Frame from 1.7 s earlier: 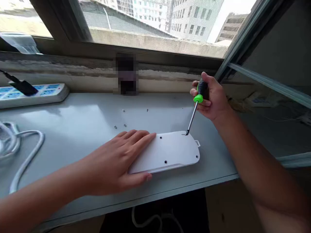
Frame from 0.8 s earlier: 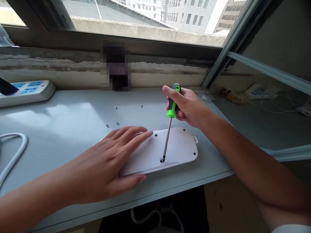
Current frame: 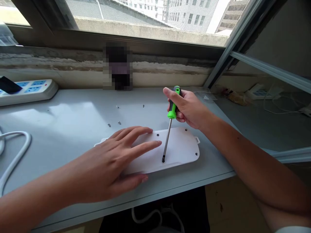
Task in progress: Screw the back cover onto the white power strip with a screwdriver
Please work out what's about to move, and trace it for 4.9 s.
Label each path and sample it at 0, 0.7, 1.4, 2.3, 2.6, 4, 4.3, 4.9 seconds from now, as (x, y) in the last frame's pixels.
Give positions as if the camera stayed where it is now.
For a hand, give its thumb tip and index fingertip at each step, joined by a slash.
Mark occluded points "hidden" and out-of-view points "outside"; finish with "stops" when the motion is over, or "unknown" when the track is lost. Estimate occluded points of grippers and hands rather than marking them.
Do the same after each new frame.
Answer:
green and black screwdriver: (172, 116) (178, 102) (167, 94) (165, 106) (157, 110) (157, 110) (150, 107) (143, 110)
small metal screw: (143, 106) (143, 106) (142, 106) (130, 135) (120, 138) hidden hidden hidden
left hand: (142, 170)/(162, 144) (144, 172)/(163, 157) (145, 178)/(164, 163) (115, 138)/(118, 131) (103, 131)/(103, 131) (121, 142)/(116, 143) (116, 161)/(109, 152) (109, 160)/(88, 161)
right hand: (161, 85)/(170, 102) (177, 72)/(183, 88) (174, 79)/(177, 88) (177, 93)/(176, 93) (168, 98)/(168, 99) (165, 98)/(166, 102) (159, 99)/(162, 100) (152, 103)/(155, 104)

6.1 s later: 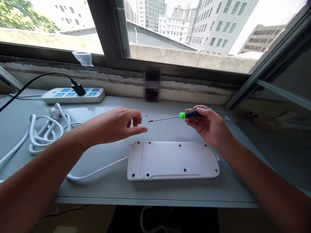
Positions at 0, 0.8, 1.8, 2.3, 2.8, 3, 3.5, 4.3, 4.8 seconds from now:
green and black screwdriver: (182, 116) (182, 117) (182, 119) (181, 123) (173, 128) (173, 128) (173, 128) (176, 127) (178, 125)
small metal screw: (149, 122) (148, 124) (149, 126) (147, 134) (142, 140) (143, 140) (142, 141) hidden hidden
left hand: (147, 132)/(136, 130) (148, 129)/(144, 130) (150, 131)/(146, 133) (148, 140)/(143, 142) (139, 143)/(135, 147) (141, 145)/(134, 147) (138, 147)/(136, 147) (139, 145)/(136, 146) (139, 145)/(134, 144)
right hand: (197, 110)/(195, 111) (197, 110)/(196, 111) (197, 111)/(195, 112) (194, 113)/(192, 115) (187, 118)/(185, 119) (186, 118)/(184, 119) (184, 118)/(184, 120) (186, 116)/(187, 118) (190, 113)/(190, 116)

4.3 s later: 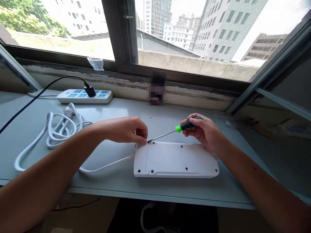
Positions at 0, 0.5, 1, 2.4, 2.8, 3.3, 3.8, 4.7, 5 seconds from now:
green and black screwdriver: (178, 129) (180, 127) (179, 118) (175, 116) (174, 116) (174, 117) (180, 121) (177, 129) (176, 130)
small metal screw: (150, 117) (150, 117) (150, 117) (148, 112) (147, 114) (147, 115) (149, 126) (147, 140) (147, 141)
left hand: (144, 144)/(141, 145) (144, 144)/(139, 143) (146, 143)/(138, 143) (149, 120)/(146, 112) (147, 116)/(146, 117) (149, 118)/(146, 119) (151, 132)/(146, 132) (144, 145)/(143, 146) (144, 146)/(143, 147)
right hand: (188, 119)/(189, 121) (192, 117)/(192, 119) (190, 114)/(190, 116) (187, 114)/(185, 114) (188, 115)/(186, 115) (188, 114)/(186, 115) (194, 114)/(192, 114) (189, 119)/(187, 120) (188, 119)/(186, 120)

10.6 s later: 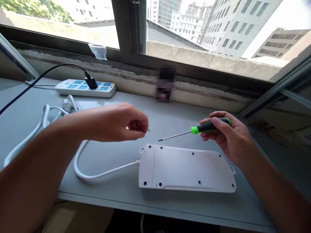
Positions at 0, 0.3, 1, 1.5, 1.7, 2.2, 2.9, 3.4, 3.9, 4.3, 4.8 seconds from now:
green and black screwdriver: (195, 131) (197, 131) (199, 130) (200, 128) (199, 128) (201, 127) (201, 126) (204, 124) (207, 122) (205, 123) (199, 121)
small metal screw: hidden hidden hidden hidden hidden hidden hidden (167, 164) (163, 181) hidden hidden
left hand: (143, 138)/(140, 139) (142, 164)/(144, 176) (155, 183)/(161, 201) (151, 181)/(157, 197) (152, 176)/(156, 190) (159, 143)/(157, 147) (161, 145)/(160, 150) (159, 162)/(162, 167) (152, 177)/(157, 181) (157, 177)/(160, 188) (152, 181)/(160, 200)
right hand: (212, 118)/(211, 119) (213, 118)/(213, 121) (215, 117)/(216, 120) (218, 116)/(217, 119) (218, 116)/(217, 119) (219, 115)/(218, 118) (219, 114)/(219, 117) (222, 111)/(222, 116) (223, 110)/(225, 113) (222, 110)/(223, 114) (217, 112)/(216, 116)

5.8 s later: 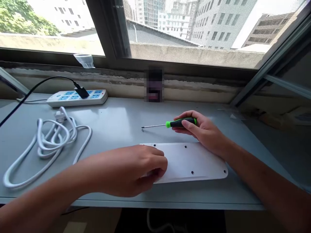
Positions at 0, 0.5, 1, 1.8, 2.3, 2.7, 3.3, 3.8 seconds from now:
green and black screwdriver: (169, 124) (172, 121) (197, 109) (212, 111) stops
white power strip with back cover: (179, 163) (179, 163) (178, 163) (167, 142) (166, 141) (167, 141) (170, 141) (170, 141)
small metal screw: (142, 129) (144, 125) (161, 114) (181, 113) (182, 118) (181, 119) stops
left hand: (151, 176)/(154, 185) (149, 176)/(153, 185) (167, 189)/(170, 172) (162, 160)/(169, 133) (157, 159)/(169, 131) (170, 158)/(168, 133) (177, 156)/(173, 135) (176, 156)/(178, 131)
right hand: (181, 120)/(178, 120) (186, 115)/(183, 117) (215, 102)/(214, 100) (227, 97)/(227, 105) (230, 96)/(221, 99) unknown

